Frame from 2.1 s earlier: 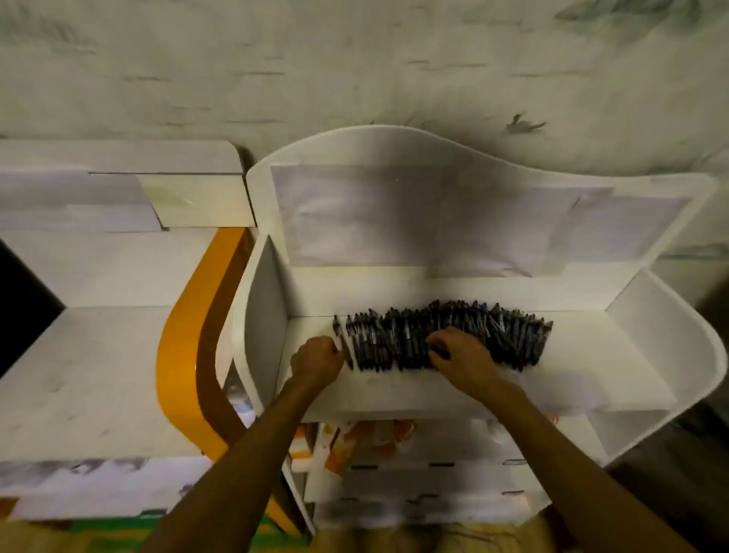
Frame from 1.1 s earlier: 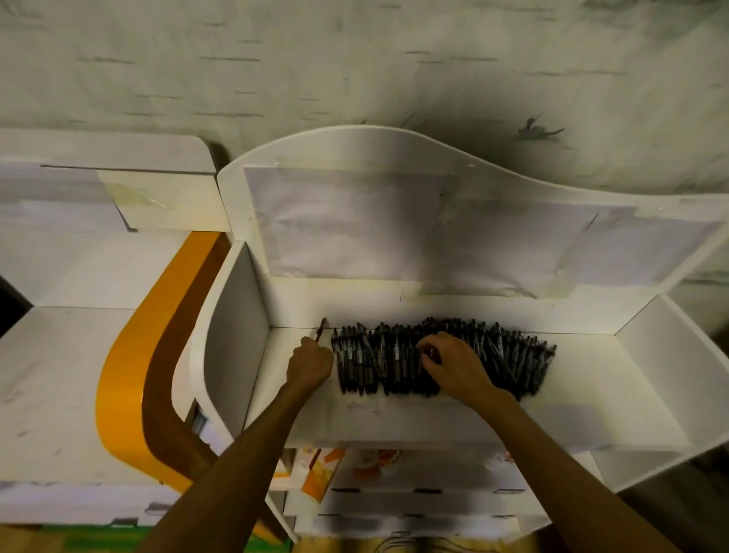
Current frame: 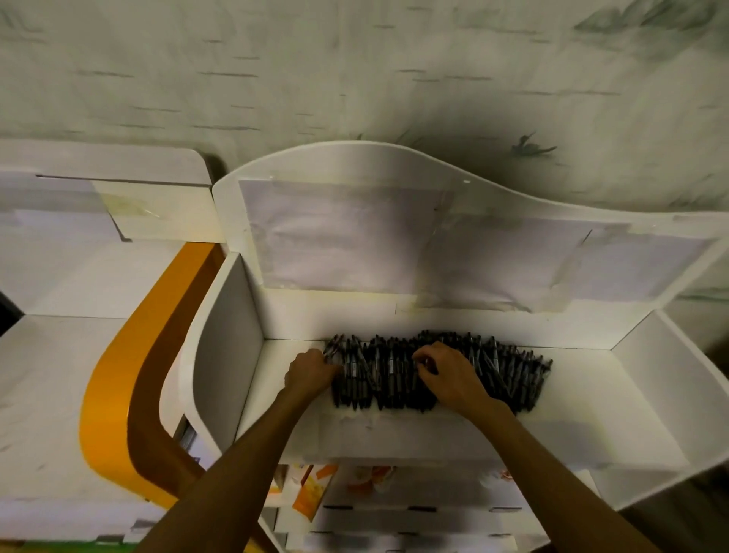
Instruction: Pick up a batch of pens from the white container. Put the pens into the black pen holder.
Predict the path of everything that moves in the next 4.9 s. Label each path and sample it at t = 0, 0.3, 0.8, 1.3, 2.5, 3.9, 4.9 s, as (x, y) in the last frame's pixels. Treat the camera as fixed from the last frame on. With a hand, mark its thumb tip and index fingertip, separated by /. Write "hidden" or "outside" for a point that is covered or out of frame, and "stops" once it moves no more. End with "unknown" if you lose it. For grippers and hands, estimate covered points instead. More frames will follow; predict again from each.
bunch of black pens: (330, 351) (315, 341) (329, 353) (331, 350) (305, 335) (295, 323) outside
left hand: (340, 364)/(324, 371) (321, 353)/(310, 365) (335, 364)/(318, 371) (352, 367)/(330, 371) (314, 349)/(311, 359) (313, 330)/(311, 336) outside
right hand: (419, 363)/(413, 358) (422, 365)/(416, 360) (419, 361)/(413, 357) (420, 358)/(413, 352) (410, 362)/(402, 355) (370, 325)/(359, 314) outside

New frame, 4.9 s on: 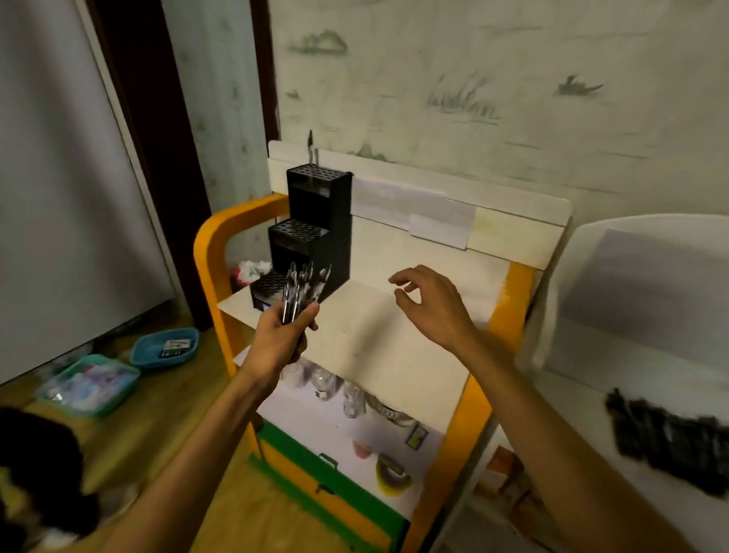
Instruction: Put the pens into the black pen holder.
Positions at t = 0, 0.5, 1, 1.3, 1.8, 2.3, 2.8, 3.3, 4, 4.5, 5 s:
bunch of black pens: (300, 296) (272, 249) (280, 201) (285, 181) (288, 156) (283, 152) (272, 142) (280, 145) (279, 142) (280, 143) (287, 140)
black pen: hidden hidden hidden hidden (303, 151) (324, 136) (319, 143) (312, 146) stops
left hand: (315, 302)/(313, 319) (277, 262)/(281, 272) (288, 210)/(289, 210) (295, 188)/(295, 187) (298, 168)/(296, 165) (290, 157)/(286, 164) (277, 151)/(276, 156) (283, 153)/(288, 157) (287, 150)/(283, 155) (281, 152)/(284, 158) (289, 147)/(293, 151)
right hand: (397, 291)/(391, 281) (348, 266)/(347, 259) (340, 216)/(341, 211) (329, 190)/(327, 186) (298, 153)/(303, 159) (326, 131)/(328, 134) (317, 142)/(323, 144) (314, 142)/(319, 145) (333, 122)/(332, 128) (324, 135)/(330, 137) (322, 133)/(324, 139)

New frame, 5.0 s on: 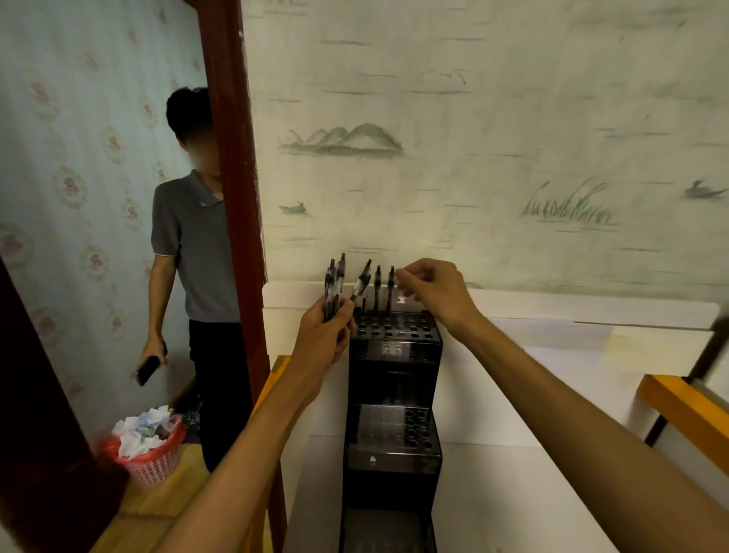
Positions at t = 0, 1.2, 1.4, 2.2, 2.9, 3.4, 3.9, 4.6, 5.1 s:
bunch of black pens: (339, 291) (328, 290) (324, 290) (355, 287) (347, 286) (347, 288) (365, 283) hidden hidden
black pen: hidden (407, 274) (403, 280) (402, 285) stops
black pen: hidden hidden hidden (378, 278) (421, 268) (415, 283) (414, 291) stops
black pen: hidden hidden hidden hidden hidden hidden hidden (416, 270) (433, 276)
left hand: (348, 302)/(356, 307) (328, 296)/(343, 302) (325, 297)/(341, 303) (362, 294)/(375, 303) (352, 295)/(350, 310) (347, 296)/(348, 303) (364, 292)/(366, 298) (388, 291)/(391, 293) (362, 299)/(361, 295)
right hand: (399, 271)/(398, 277) (410, 255)/(413, 254) (402, 265)/(406, 264) (395, 273)/(387, 268) (429, 243)/(428, 244) (416, 268)/(417, 267) (413, 285)/(413, 285) (417, 257)/(413, 262) (433, 258)/(434, 256)

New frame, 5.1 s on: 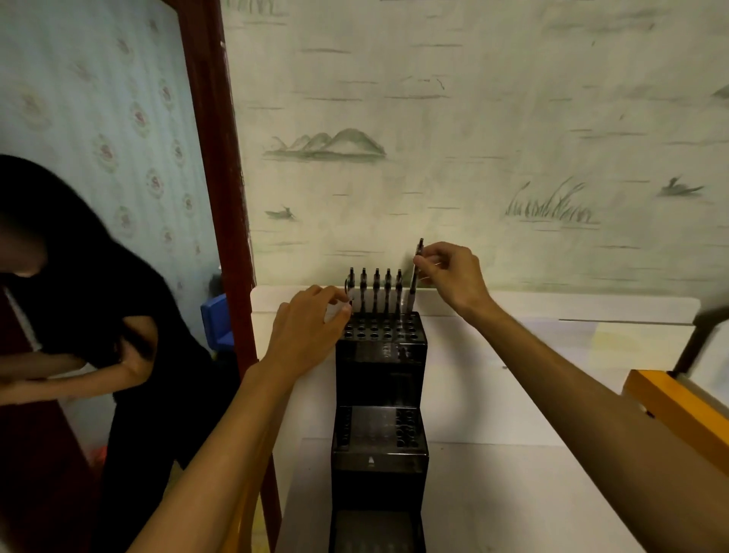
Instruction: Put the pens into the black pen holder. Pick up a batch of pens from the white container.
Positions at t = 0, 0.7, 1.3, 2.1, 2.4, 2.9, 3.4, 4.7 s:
black pen: (415, 277) (410, 295) (437, 303) hidden hidden hidden hidden hidden
left hand: (347, 302)/(347, 297) (357, 307)/(359, 304) (603, 358)/(599, 347) outside outside outside outside outside
right hand: (417, 259)/(418, 257) (413, 294)/(418, 292) (678, 388)/(668, 367) outside outside outside outside outside

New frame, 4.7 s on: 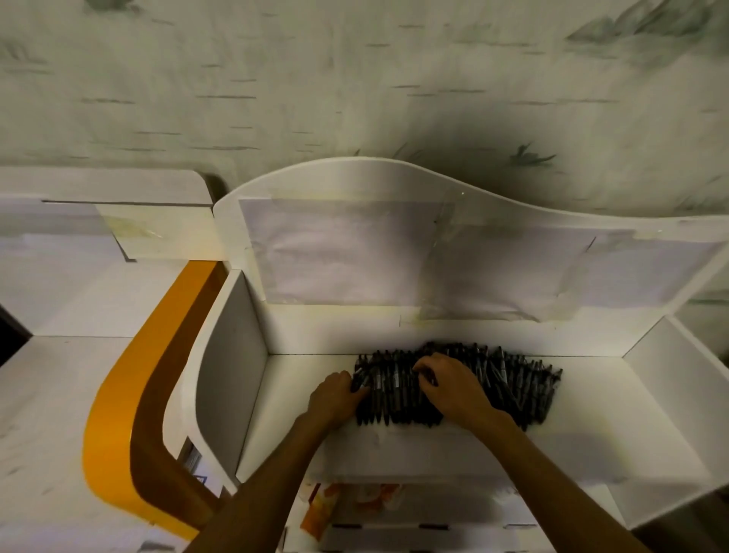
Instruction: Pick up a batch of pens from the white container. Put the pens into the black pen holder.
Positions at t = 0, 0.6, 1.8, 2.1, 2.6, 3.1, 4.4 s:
bunch of black pens: (358, 381) (347, 370) (324, 352) (325, 367) (322, 363) (305, 296) outside
left hand: (368, 384)/(350, 391) (364, 378)/(348, 386) (332, 353)/(330, 357) (338, 360)/(332, 369) (337, 365)/(334, 379) (336, 311)/(328, 309) outside
right hand: (419, 373)/(413, 366) (417, 374)/(410, 368) (413, 369)/(406, 364) (407, 365)/(401, 361) (418, 371)/(411, 367) (363, 309)/(355, 298) outside

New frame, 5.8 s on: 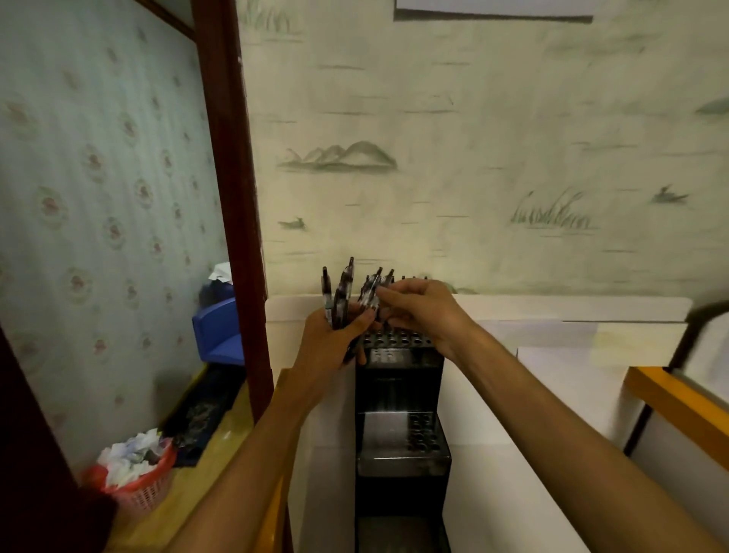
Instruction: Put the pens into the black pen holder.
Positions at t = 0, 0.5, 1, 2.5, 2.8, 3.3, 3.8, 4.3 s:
bunch of black pens: (339, 299) (311, 303) (310, 302) (323, 293) (332, 296) (348, 298) (324, 293) (335, 289)
left hand: (369, 307)/(374, 310) (322, 316)/(327, 319) (327, 311)/(335, 317) (332, 299)/(345, 303) (342, 305)/(355, 309) (362, 301)/(375, 315) (337, 302)/(346, 312) (349, 296)/(342, 306)
right hand: (379, 290)/(380, 293) (382, 273)/(379, 275) (369, 300)/(373, 313) (379, 295)/(382, 297) (380, 297)/(386, 308) (389, 278)/(385, 283) (401, 279)/(401, 281) (394, 290)/(394, 290)

